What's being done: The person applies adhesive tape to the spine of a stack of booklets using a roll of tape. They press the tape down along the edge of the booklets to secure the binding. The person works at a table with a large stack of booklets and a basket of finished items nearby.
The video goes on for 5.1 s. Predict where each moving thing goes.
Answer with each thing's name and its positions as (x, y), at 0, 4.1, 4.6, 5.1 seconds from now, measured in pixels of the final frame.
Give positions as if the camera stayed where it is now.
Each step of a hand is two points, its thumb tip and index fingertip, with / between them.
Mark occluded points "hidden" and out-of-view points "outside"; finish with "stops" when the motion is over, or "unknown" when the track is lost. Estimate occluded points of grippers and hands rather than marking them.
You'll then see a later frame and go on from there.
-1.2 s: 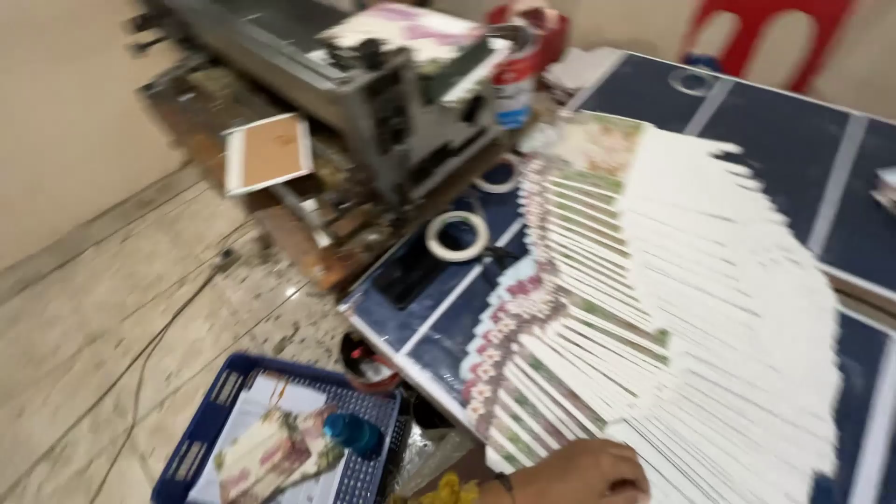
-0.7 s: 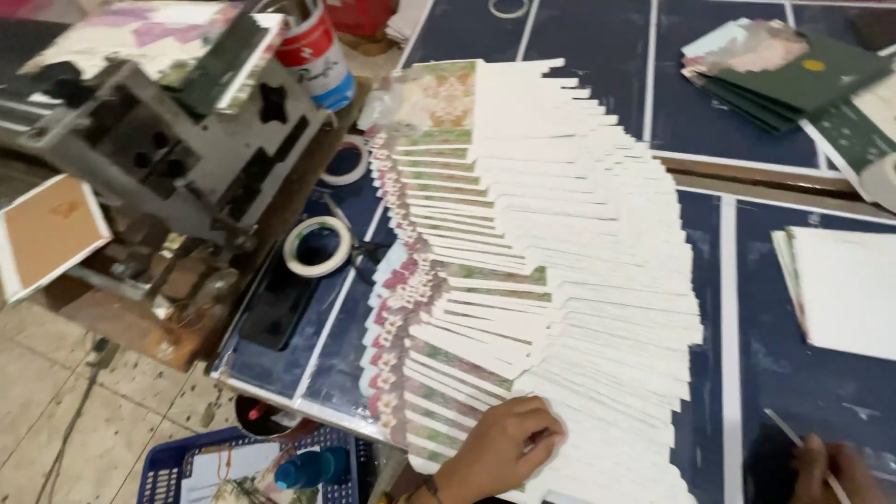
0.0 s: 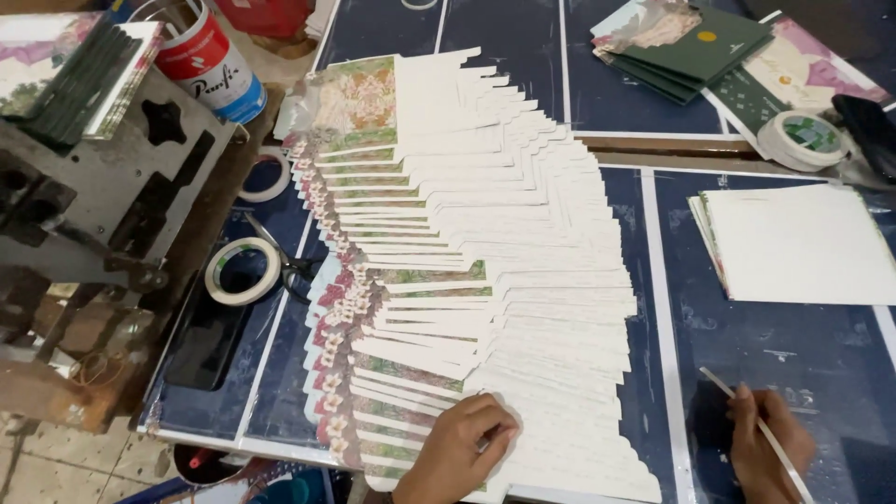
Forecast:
nearly used-up thin tape roll: (770, 440) hidden hidden (786, 377)

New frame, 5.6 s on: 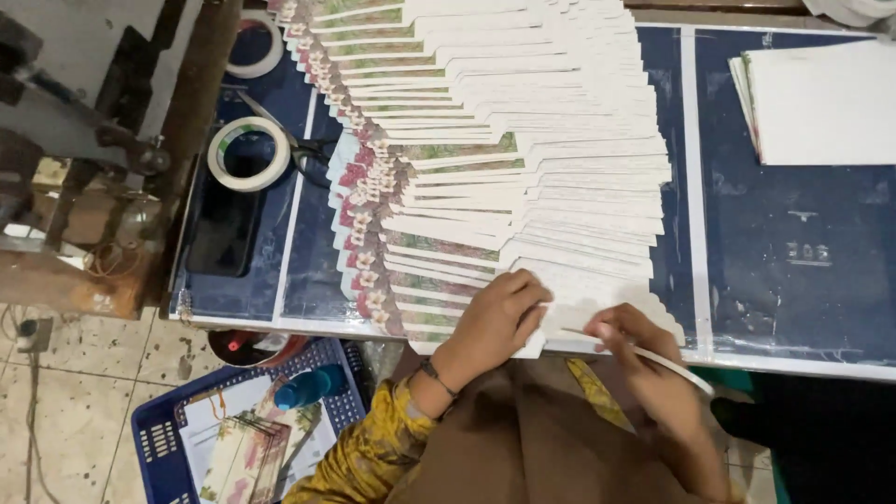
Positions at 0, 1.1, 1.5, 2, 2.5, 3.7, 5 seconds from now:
nearly used-up thin tape roll: (669, 367) (758, 366) (757, 372) (746, 361) (765, 357) (813, 410) (752, 365)
left hand: (543, 308)/(550, 301) (516, 358)/(540, 342) (555, 379)/(582, 342) (503, 322)/(558, 307) (556, 351)/(566, 315) (663, 317)/(653, 325) (548, 337)/(536, 328)
right hand: (599, 323)/(593, 335) (679, 337)/(700, 357) (667, 338)/(697, 360) (673, 323)/(698, 342) (683, 316)/(690, 335) (763, 350)/(738, 371) (669, 339)/(693, 360)

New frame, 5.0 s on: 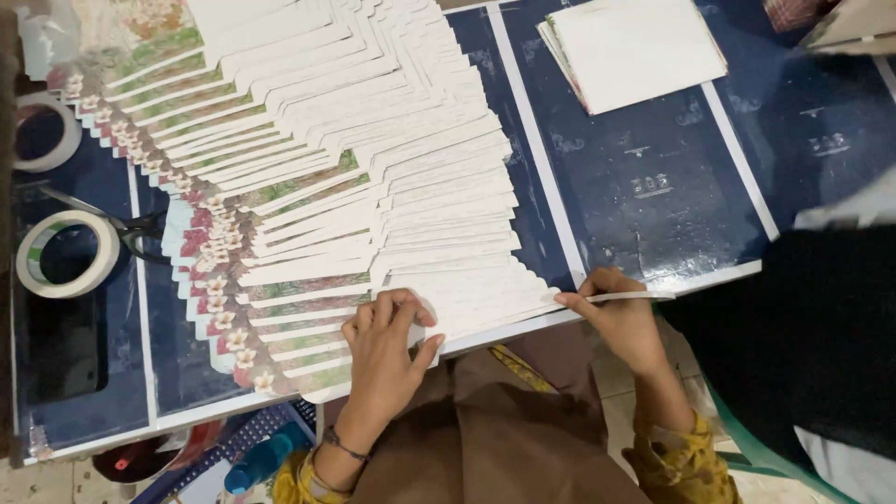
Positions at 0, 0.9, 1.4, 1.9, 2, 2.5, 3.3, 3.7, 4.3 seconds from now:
nearly used-up thin tape roll: (630, 297) (612, 310) (608, 337) (614, 346) (653, 332) (515, 334) (630, 305) (627, 311) (643, 308)
left hand: (440, 335)/(428, 329) (387, 328)/(415, 311) (523, 319)/(534, 298) (529, 288)/(526, 296) (528, 290)/(526, 298) (392, 324)/(396, 327) (437, 338)/(421, 337) (461, 359)/(474, 322) (428, 312)/(436, 310)
right hand: (557, 297)/(583, 309) (547, 294)/(562, 308) (564, 287)/(554, 288) (601, 298)/(582, 314) (630, 288)/(602, 315) (448, 327)/(450, 338) (566, 294)/(580, 306) (555, 299)/(583, 313) (568, 288)/(575, 301)

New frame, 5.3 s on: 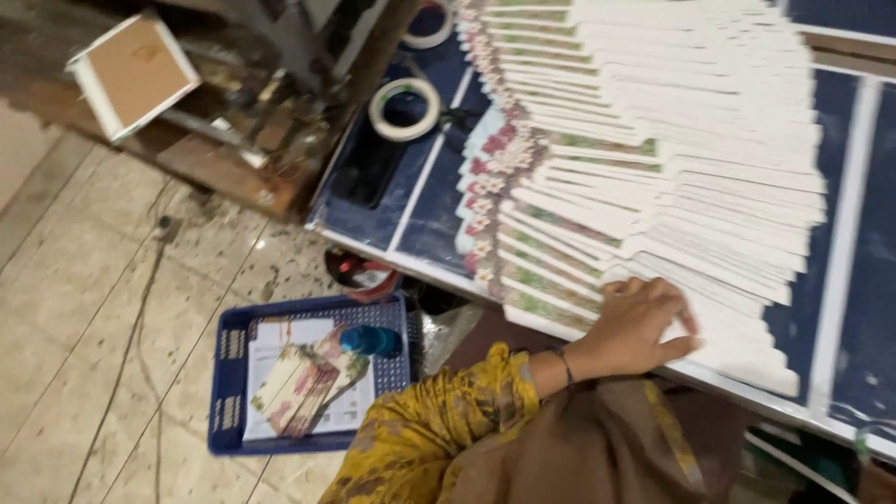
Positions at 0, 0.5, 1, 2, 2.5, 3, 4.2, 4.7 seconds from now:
nearly used-up thin tape roll: (801, 465) (490, 329) hidden hidden hidden hidden hidden hidden
white tape roll with green-printed core: (405, 108) (405, 108) (405, 108) (405, 108) (394, 111) (538, 178) (733, 303) (752, 312)
white tape roll with green-printed core: (406, 112) (406, 112) (406, 112) (406, 112) (397, 115) (533, 179) (727, 301) (743, 308)
left hand: (693, 344)/(685, 330) (481, 317)/(489, 322) (430, 335)/(433, 337) (448, 285)/(463, 301) (403, 140)/(406, 135) (529, 214)/(528, 199) (696, 348)/(699, 329) (711, 351)/(724, 340)
right hand: outside/(767, 464) (632, 365)/(618, 332) (775, 395)/(750, 368) unknown

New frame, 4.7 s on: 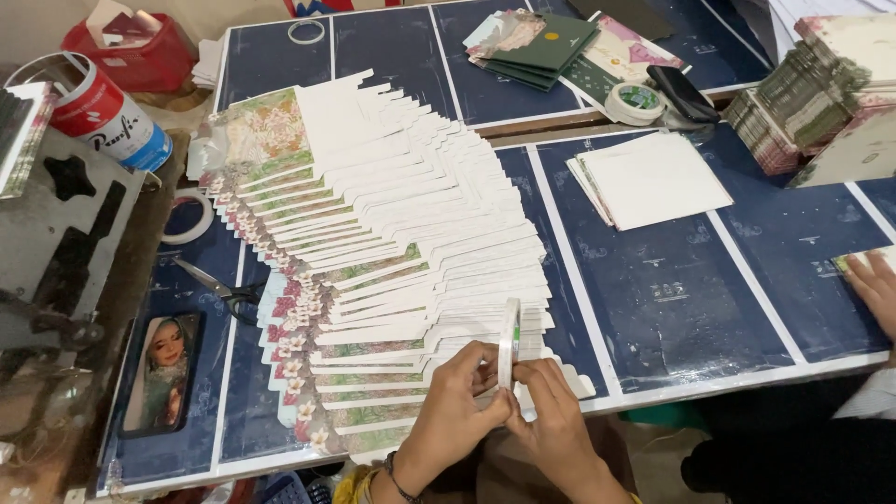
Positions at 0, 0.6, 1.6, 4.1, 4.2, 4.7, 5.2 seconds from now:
white tape roll with green-printed core: (511, 346) (504, 347) (494, 350) hidden (681, 360) (523, 468) (558, 481)
white tape roll with green-printed core: (505, 346) (499, 347) (491, 351) (206, 261) (201, 268) (204, 280) (204, 280)
left hand: (504, 391)/(506, 377) (501, 389)/(497, 379) (490, 396)/(483, 387) (229, 268)/(230, 258) (240, 277)/(236, 264) (508, 453)/(508, 497) (538, 472)/(540, 503)

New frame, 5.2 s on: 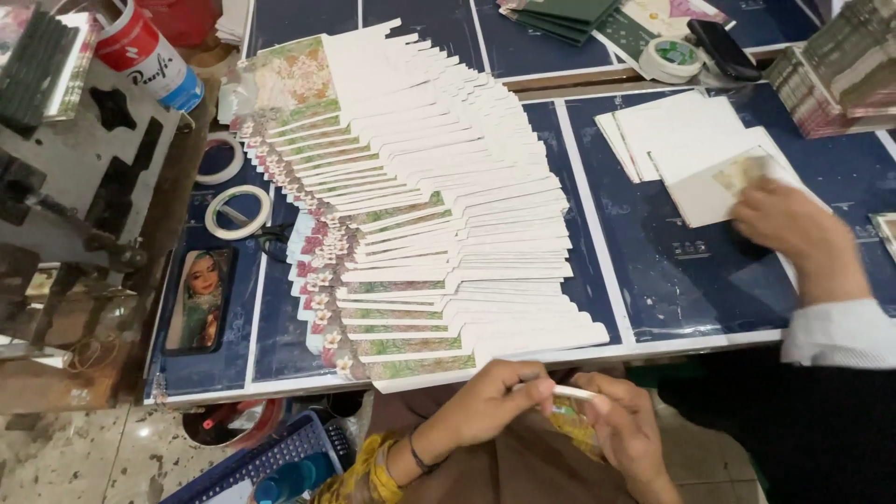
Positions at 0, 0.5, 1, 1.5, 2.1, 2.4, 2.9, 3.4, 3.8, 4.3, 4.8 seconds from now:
white tape roll with green-printed core: (571, 393) (575, 401) (559, 379) (577, 337) (598, 293) (632, 359) (641, 383) (631, 351) (627, 353) (680, 357) (664, 365)
left hand: (553, 383)/(552, 413) (571, 389)/(572, 418) (567, 371)/(566, 390) (569, 340)/(581, 335) (567, 316)/(574, 296) (574, 327)/(575, 342) (520, 355)/(520, 352) (504, 353)/(508, 354) (513, 355)/(523, 346) (505, 357)/(523, 340) (552, 379)/(573, 333)
right hand: (594, 396)/(590, 420) (587, 386)/(598, 423) (582, 381)/(573, 411) (584, 361)/(575, 361) (580, 341)/(575, 328) (561, 364)/(567, 347) (574, 343)/(574, 366) (563, 331)/(569, 348) (556, 329)/(564, 349) (605, 330)/(625, 339) (594, 325)/(622, 335)

